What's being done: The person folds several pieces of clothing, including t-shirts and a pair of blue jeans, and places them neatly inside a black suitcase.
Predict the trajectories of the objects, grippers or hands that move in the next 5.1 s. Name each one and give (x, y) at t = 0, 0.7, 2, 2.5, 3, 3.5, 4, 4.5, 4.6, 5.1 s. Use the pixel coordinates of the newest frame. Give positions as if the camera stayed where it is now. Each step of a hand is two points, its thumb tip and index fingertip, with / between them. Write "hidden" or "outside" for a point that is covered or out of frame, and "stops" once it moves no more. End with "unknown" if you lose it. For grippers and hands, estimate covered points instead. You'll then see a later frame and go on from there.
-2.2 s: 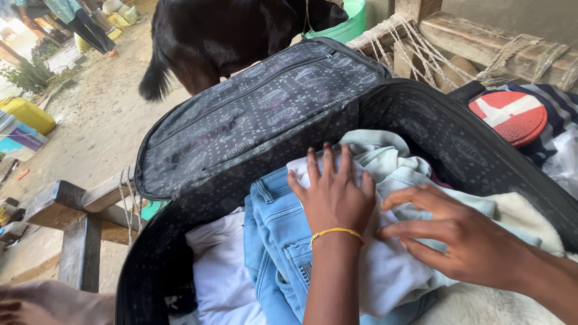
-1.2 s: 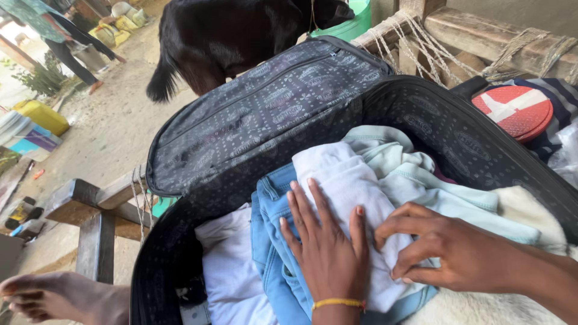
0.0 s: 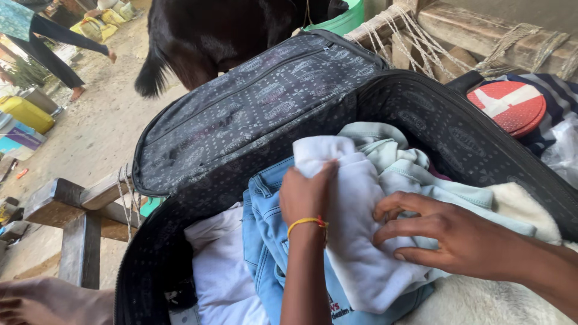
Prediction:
white and pale mint t-shirt: (370, 203) (352, 208) (344, 226) (342, 226) (336, 228) (307, 233) (298, 240) (296, 245) (301, 242) (332, 231)
left hand: (336, 161)/(310, 175) (291, 187)/(277, 188) (296, 203)/(265, 206) (291, 201)/(260, 203) (324, 216)/(248, 203) (291, 238)/(244, 192) (269, 253)/(228, 202) (262, 258)/(227, 201) (268, 248)/(225, 192) (296, 198)/(257, 182)
right hand: (400, 262)/(382, 247) (386, 322)/(350, 250) outside/(338, 255) (391, 301)/(334, 271) (383, 311)/(338, 267) (387, 272)/(356, 227) (381, 275)/(351, 224) (377, 288)/(345, 234) (374, 287)/(343, 234) (395, 250)/(363, 215)

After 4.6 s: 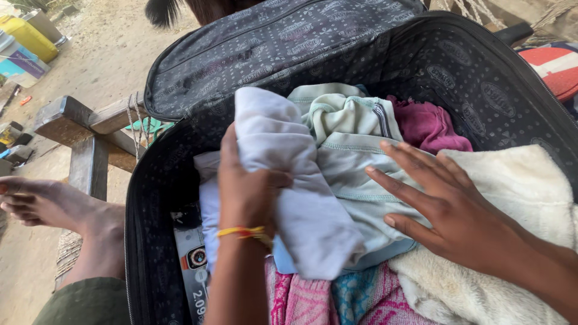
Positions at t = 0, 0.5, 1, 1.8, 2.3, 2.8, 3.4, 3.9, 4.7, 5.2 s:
white and pale mint t-shirt: (316, 176) (354, 161) (387, 166) (406, 170) (396, 173) (407, 177) (380, 188) (373, 187) (377, 180) (364, 179)
left hand: (284, 177)/(245, 117) (327, 118)/(280, 108) (391, 96)/(332, 71) (387, 90)/(364, 86) (380, 101)/(362, 94) (379, 97)/(363, 92) (342, 107)/(325, 107) (389, 126)/(365, 106) (332, 134)/(327, 114) (298, 121)/(296, 110)
right hand: (386, 222)/(363, 168) (418, 182)/(384, 155) (475, 134)/(432, 113) (430, 200)/(427, 120) (390, 228)/(405, 152) (412, 212)/(404, 147) (402, 221)/(385, 160) (401, 220)/(387, 167) (401, 215)/(382, 163) (399, 217)/(382, 165)

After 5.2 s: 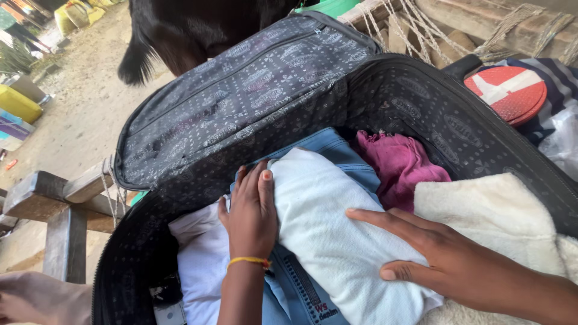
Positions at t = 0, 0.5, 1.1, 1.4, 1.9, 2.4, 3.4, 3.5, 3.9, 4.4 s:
white and pale mint t-shirt: (339, 230) (350, 240) (346, 240) (343, 236) (342, 236) (348, 234) (348, 230) (348, 232) (342, 224) (357, 213)
left hand: (267, 176)/(266, 163) (313, 178)/(289, 159) (295, 163)/(293, 168) (289, 168)/(280, 169) (357, 198)/(334, 162) (357, 189)/(326, 141) (353, 183)/(326, 153) (346, 178)/(324, 154) (311, 212)/(267, 193) (313, 204)/(286, 189)
right hand: (375, 273)/(354, 215) (373, 274)/(347, 210) (380, 268)/(352, 205) (383, 256)/(350, 204) (385, 253)/(363, 207) (384, 246)/(361, 200) (385, 251)/(363, 197) (385, 250)/(360, 195) (388, 244)/(359, 196) (413, 220)/(383, 175)

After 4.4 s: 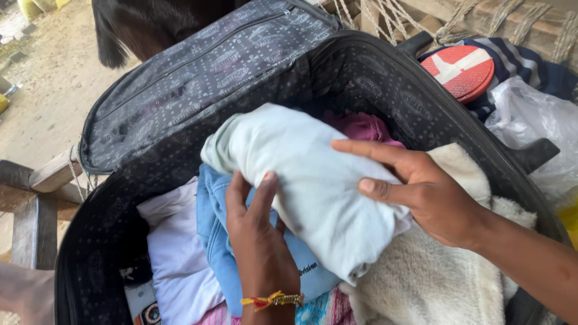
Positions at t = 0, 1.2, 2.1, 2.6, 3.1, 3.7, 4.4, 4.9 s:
white and pale mint t-shirt: (312, 185) (367, 119) (363, 120) (365, 124) (364, 118) (349, 130) stops
left hand: (269, 178)/(248, 167) (356, 132)/(322, 112) (339, 87)/(308, 107) (342, 92)/(329, 100) (374, 128)/(335, 89) (358, 167)/(328, 125) (368, 210)/(337, 163) (370, 226)/(344, 184)
right hand: (360, 187)/(336, 148) (406, 151)/(390, 118) (408, 156)/(383, 128) (422, 170)/(389, 139) (406, 170)/(387, 128) (380, 188)/(378, 140) (379, 229)/(361, 179) (378, 232)/(360, 189)

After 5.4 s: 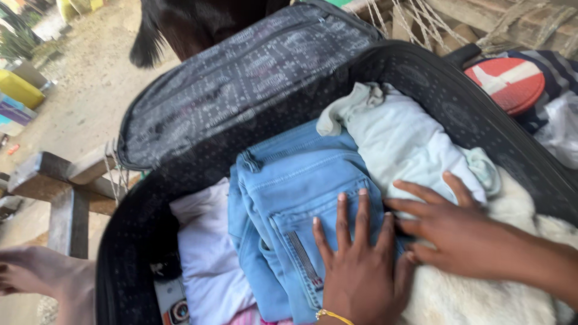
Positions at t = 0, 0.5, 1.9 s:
cream fleece cloth: (479, 284) (479, 284) (357, 225)
left hand: (416, 262)/(384, 214) (429, 296)/(444, 264) (253, 215)/(283, 203)
right hand: (419, 251)/(405, 230) (409, 217)/(385, 201) (407, 216)/(387, 167)

